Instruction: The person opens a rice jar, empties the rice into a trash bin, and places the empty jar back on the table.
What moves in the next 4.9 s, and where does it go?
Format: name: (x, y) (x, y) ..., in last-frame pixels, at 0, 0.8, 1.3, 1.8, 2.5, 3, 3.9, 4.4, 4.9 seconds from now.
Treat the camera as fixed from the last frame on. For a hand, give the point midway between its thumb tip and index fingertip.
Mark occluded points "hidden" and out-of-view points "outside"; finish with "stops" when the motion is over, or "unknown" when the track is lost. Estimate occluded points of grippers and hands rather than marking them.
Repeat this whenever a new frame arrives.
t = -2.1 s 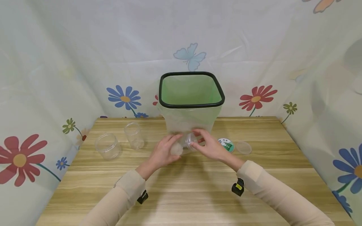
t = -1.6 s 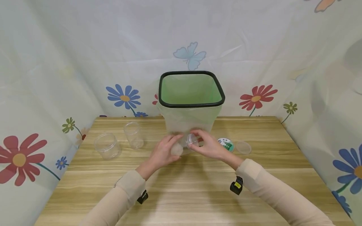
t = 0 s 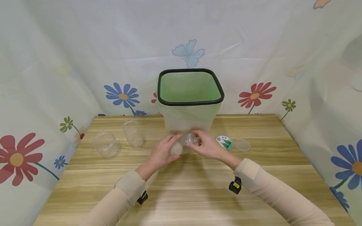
clear plastic jar with rice: (180, 144) (180, 145) (179, 144) (174, 144) (169, 146) (170, 146) (171, 146) (171, 145) (166, 145)
clear round jar lid: (192, 140) (192, 141) (192, 139) (199, 140) (205, 149) (207, 153) stops
left hand: (184, 144) (183, 145) (182, 144) (175, 144) (170, 145) (171, 146) (172, 146) (172, 146) (168, 145)
right hand: (192, 137) (192, 141) (191, 139) (198, 141) (203, 148) (205, 153) stops

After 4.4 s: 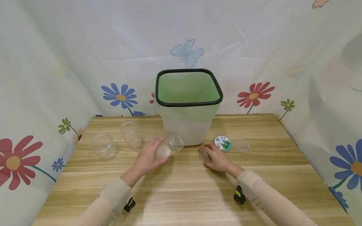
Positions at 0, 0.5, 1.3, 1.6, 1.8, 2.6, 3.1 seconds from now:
clear plastic jar with rice: (169, 146) (165, 146) (154, 142) (151, 136) (147, 132) (140, 121) (136, 107)
left hand: (170, 147) (166, 146) (156, 140) (152, 136) (150, 132) (142, 121) (138, 108)
right hand: (204, 153) (205, 151) (213, 136) (214, 131) (215, 126) (221, 109) (223, 99)

